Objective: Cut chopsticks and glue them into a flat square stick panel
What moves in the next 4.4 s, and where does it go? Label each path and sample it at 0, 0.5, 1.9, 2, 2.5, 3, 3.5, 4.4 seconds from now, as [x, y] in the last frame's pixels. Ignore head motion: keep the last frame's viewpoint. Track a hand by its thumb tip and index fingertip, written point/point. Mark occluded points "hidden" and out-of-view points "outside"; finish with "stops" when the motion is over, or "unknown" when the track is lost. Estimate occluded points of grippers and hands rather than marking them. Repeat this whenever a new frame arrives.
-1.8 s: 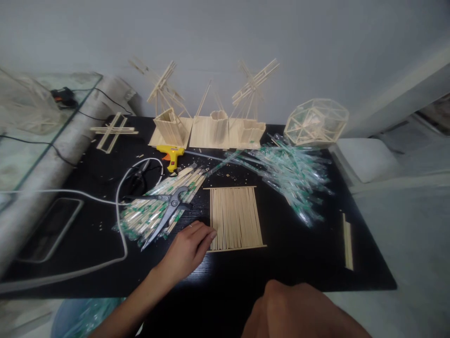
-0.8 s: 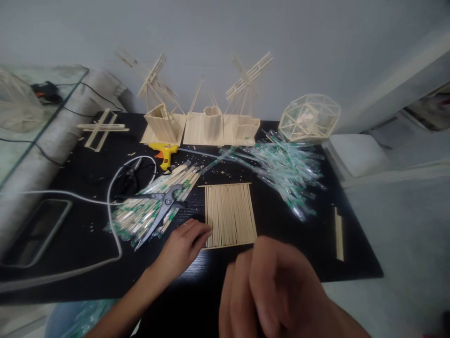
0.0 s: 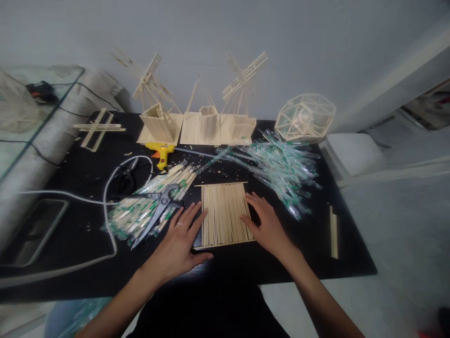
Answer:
left hand: [209, 253]/[207, 210] [206, 253]/[204, 214] [204, 244]/[205, 217] stops
right hand: [242, 215]/[242, 198] [246, 247]/[247, 212] [246, 239]/[248, 219] stops

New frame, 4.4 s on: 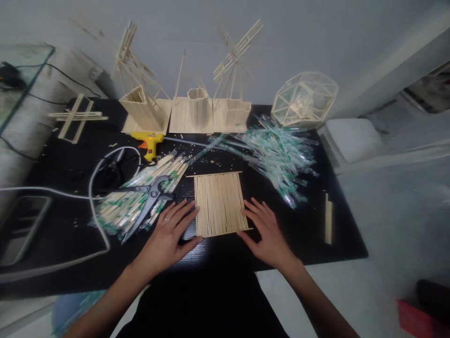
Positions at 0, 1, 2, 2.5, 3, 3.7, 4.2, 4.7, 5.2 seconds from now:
left hand: [199, 236]/[199, 209] [200, 235]/[199, 209] [183, 222]/[187, 218] [176, 224]/[180, 216] [194, 228]/[195, 236] [196, 218]/[200, 219] [197, 220]/[199, 226] [191, 219]/[193, 226] [186, 214]/[181, 227]
right hand: [241, 229]/[241, 211] [240, 230]/[241, 210] [239, 227]/[242, 206] [233, 214]/[228, 217] [201, 223]/[200, 222] [206, 221]/[201, 218] [211, 228]/[195, 223] [204, 228]/[195, 224] [203, 226]/[204, 218]

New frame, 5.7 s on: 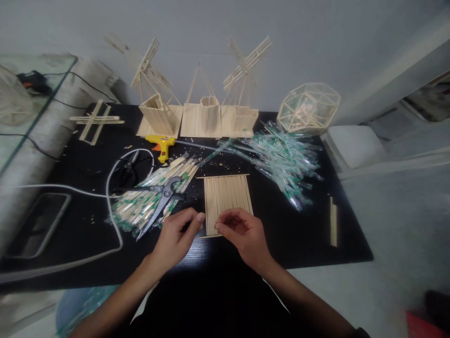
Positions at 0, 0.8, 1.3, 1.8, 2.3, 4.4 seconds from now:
yellow hot glue gun: [162, 143] [162, 143] [162, 143] [162, 143] [162, 143] [149, 138]
left hand: [203, 216]/[198, 232] [205, 216]/[207, 213] [206, 217]/[209, 216] [207, 218]/[211, 216] [207, 218]/[211, 217] [157, 147]/[145, 150]
right hand: [216, 227]/[220, 220] [218, 231]/[219, 224] [216, 232]/[220, 223] [217, 230]/[220, 225] [220, 228]/[222, 221] [233, 211]/[234, 211]

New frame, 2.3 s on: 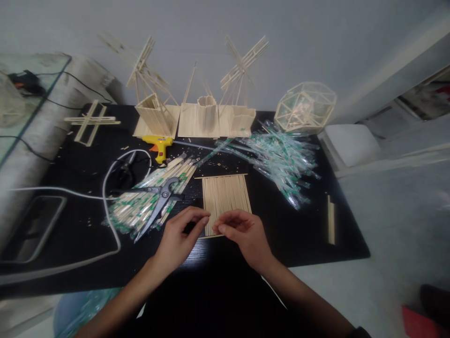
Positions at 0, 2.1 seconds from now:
yellow hot glue gun: [160, 144] [146, 136]
left hand: [206, 218]/[210, 217] [154, 148]/[142, 150]
right hand: [219, 228]/[221, 221] [231, 211]/[233, 211]

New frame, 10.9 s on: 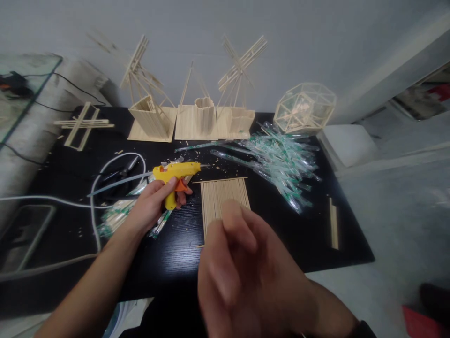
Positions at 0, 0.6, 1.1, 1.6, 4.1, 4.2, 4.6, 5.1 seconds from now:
yellow hot glue gun: [174, 175] [175, 172] [183, 173] [182, 175] [182, 177] [180, 177] [185, 168] [185, 172]
left hand: [180, 179]/[186, 197] [181, 176]/[184, 198] [192, 179]/[195, 193] [187, 179]/[191, 194] [188, 182]/[193, 193] [187, 181]/[192, 193] [194, 175]/[189, 188] [194, 179]/[190, 190]

